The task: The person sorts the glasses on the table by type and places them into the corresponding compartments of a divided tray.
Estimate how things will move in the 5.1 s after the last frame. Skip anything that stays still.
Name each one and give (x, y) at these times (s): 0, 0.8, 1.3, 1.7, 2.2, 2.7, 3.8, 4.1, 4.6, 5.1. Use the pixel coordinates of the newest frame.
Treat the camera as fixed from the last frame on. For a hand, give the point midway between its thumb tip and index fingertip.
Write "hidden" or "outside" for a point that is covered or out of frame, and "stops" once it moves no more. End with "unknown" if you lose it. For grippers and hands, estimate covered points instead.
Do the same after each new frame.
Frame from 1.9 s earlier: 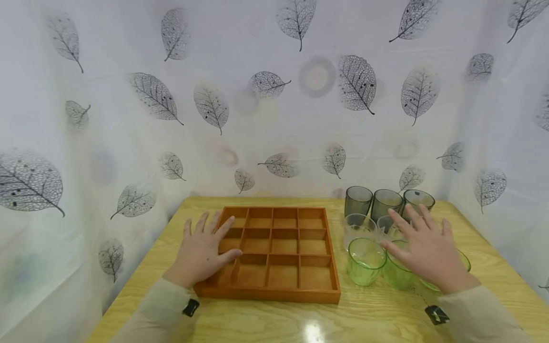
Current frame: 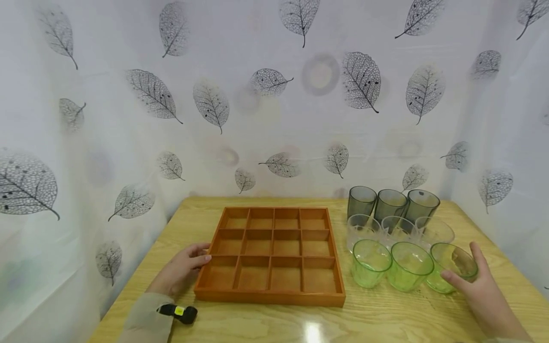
green translucent glass: (449, 268) (449, 267) (457, 263) (465, 256) (447, 237) (405, 225) (318, 210) (300, 204) (275, 201) (266, 208)
right hand: (463, 255) (446, 260) (455, 256) (463, 247) (445, 229) (402, 218) (316, 202) (298, 197) (273, 194) (265, 203)

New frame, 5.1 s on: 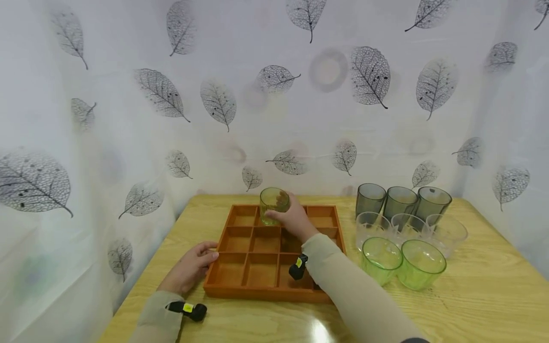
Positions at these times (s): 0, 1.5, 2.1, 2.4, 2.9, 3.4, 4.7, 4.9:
right hand: (272, 201) (271, 209) (276, 199) (287, 188) (325, 189) (383, 205) (433, 252) (430, 254)

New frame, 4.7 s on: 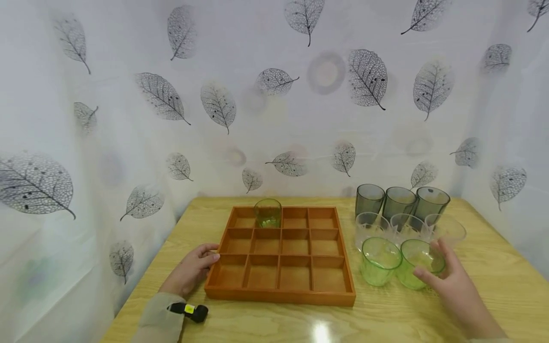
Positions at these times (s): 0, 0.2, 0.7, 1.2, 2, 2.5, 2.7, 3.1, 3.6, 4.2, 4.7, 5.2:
green translucent glass: (420, 264) (420, 264) (420, 264) (421, 266) (426, 257) (427, 239) (421, 234) (396, 221) (362, 209) (326, 199) (309, 200) (301, 206)
right hand: (431, 252) (429, 253) (423, 254) (417, 256) (423, 250) (424, 230) (418, 224) (396, 211) (361, 199) (326, 189) (310, 192) (302, 198)

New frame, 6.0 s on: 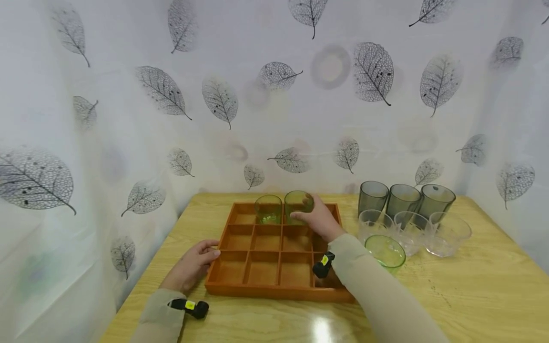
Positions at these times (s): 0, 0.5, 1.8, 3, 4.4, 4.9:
right hand: (299, 203) (299, 205) (306, 201) (365, 203) (393, 246) (391, 251)

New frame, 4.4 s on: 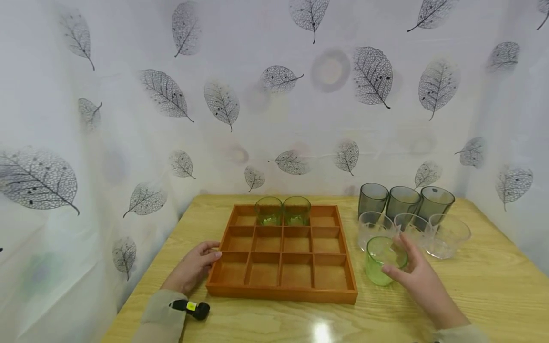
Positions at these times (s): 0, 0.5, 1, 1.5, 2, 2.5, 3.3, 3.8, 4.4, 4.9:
green translucent glass: (384, 260) (385, 259) (386, 260) (387, 261) (384, 262) (386, 253) (372, 233) (355, 217) (339, 202) (330, 198)
right hand: (393, 247) (391, 252) (389, 252) (385, 253) (383, 254) (385, 247) (371, 225) (354, 211) (339, 194) (330, 188)

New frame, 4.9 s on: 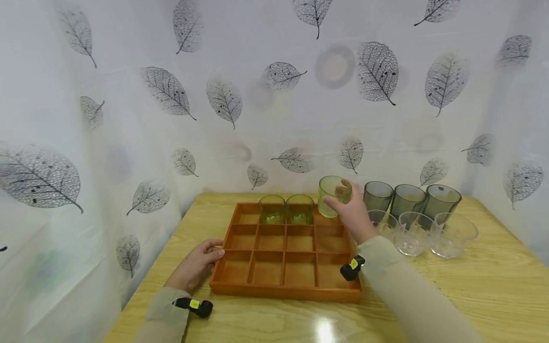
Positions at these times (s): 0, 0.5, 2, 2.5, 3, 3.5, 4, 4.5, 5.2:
green translucent glass: (334, 196) (331, 202) (329, 210) stops
right hand: (334, 187) (331, 194) (334, 203) (335, 193) (348, 190) (371, 192) (410, 197) (464, 205) (467, 220)

